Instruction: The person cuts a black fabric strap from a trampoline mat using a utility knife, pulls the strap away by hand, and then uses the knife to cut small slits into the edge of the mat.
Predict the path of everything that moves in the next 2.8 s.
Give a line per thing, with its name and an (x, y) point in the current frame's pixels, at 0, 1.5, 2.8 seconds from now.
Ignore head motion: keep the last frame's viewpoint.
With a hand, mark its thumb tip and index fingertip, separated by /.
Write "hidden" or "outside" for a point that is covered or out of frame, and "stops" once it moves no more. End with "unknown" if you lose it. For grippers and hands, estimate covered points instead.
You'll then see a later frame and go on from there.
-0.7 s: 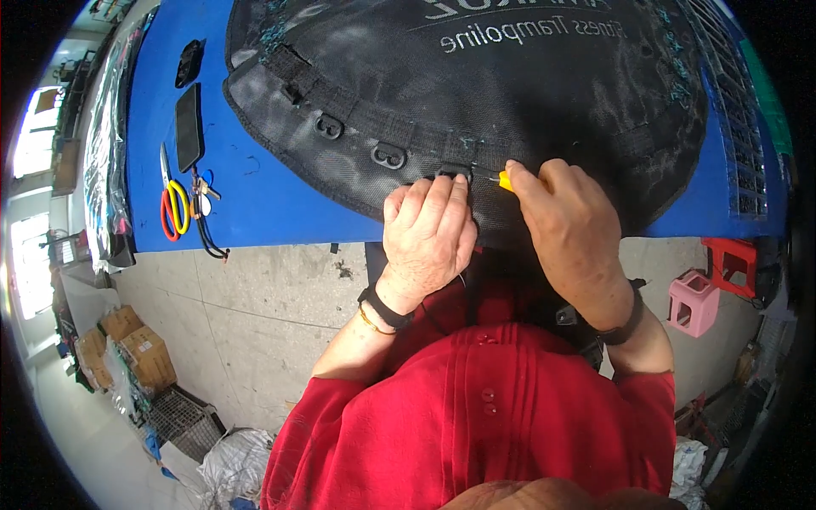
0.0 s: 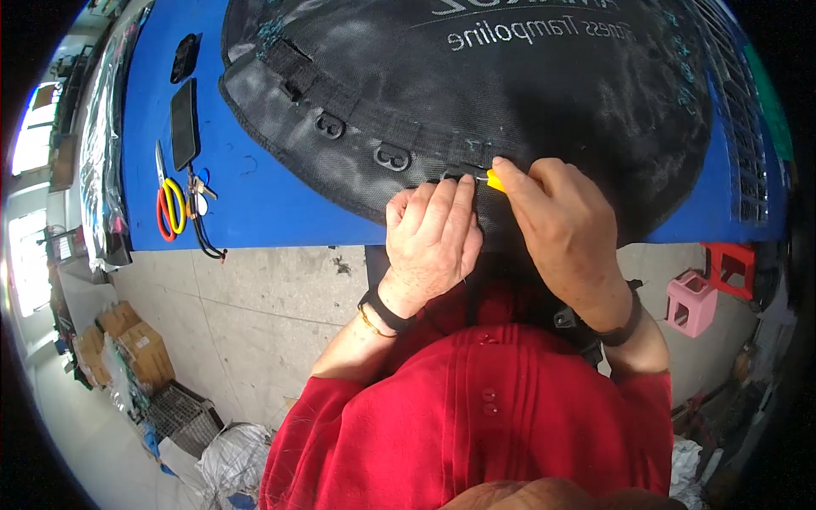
yellow utility knife: (496, 180) (489, 179) (559, 178)
right hand: (519, 197)/(505, 165) (511, 194)/(501, 166) (559, 187)/(564, 166)

